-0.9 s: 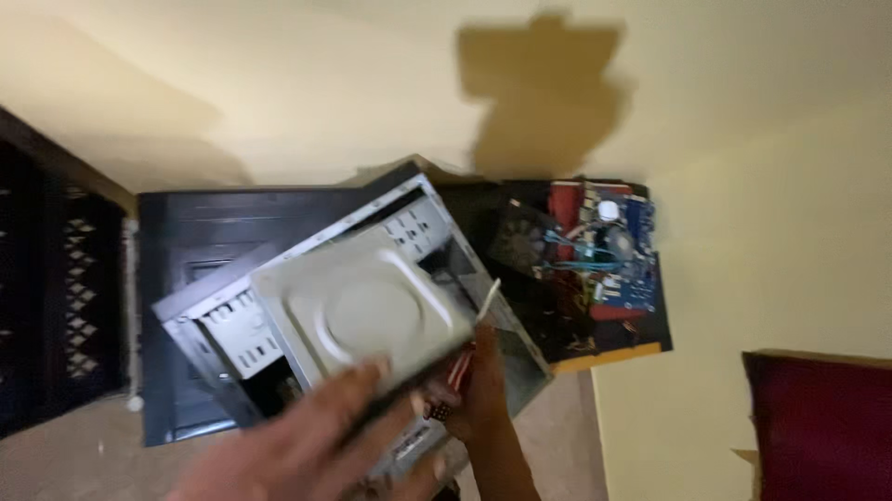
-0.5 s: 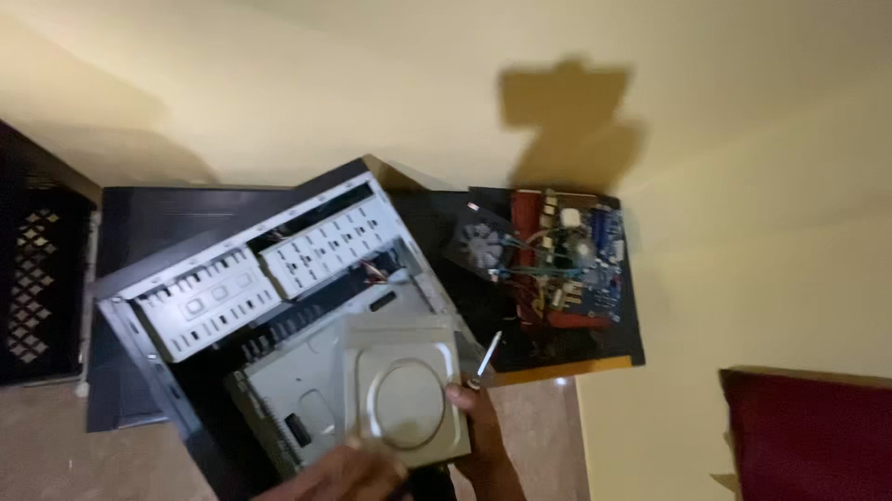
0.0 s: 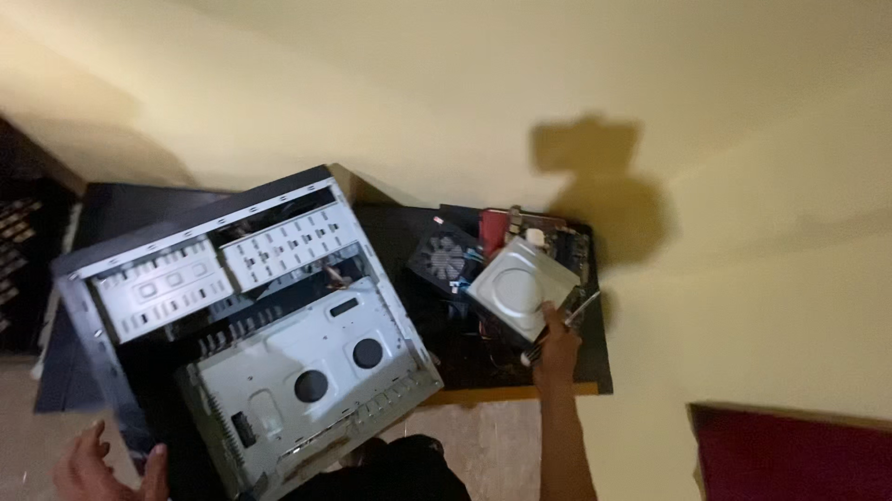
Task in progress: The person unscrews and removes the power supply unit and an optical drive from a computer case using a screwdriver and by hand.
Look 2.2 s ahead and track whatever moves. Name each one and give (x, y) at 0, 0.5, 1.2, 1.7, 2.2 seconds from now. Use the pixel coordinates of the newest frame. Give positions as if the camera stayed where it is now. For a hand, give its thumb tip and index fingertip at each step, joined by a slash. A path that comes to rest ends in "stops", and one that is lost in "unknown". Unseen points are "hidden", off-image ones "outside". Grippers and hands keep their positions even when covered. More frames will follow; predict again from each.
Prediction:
silver optical drive: (521, 289) (489, 257) (488, 254) (483, 258) (475, 257)
screwdriver: (564, 324) (525, 275) (521, 266) (523, 268) (424, 360)
open computer case: (254, 341) (280, 344) (280, 339) (288, 341) (289, 338)
left hand: (164, 442)/(99, 425) (196, 491)/(149, 486) (201, 491)/(162, 483) (200, 480)/(160, 468) (166, 479)/(129, 447)
right hand: (545, 305)/(541, 303) (513, 261)/(507, 270) (508, 260)/(514, 282) (504, 267)/(515, 275) (401, 363)/(417, 349)

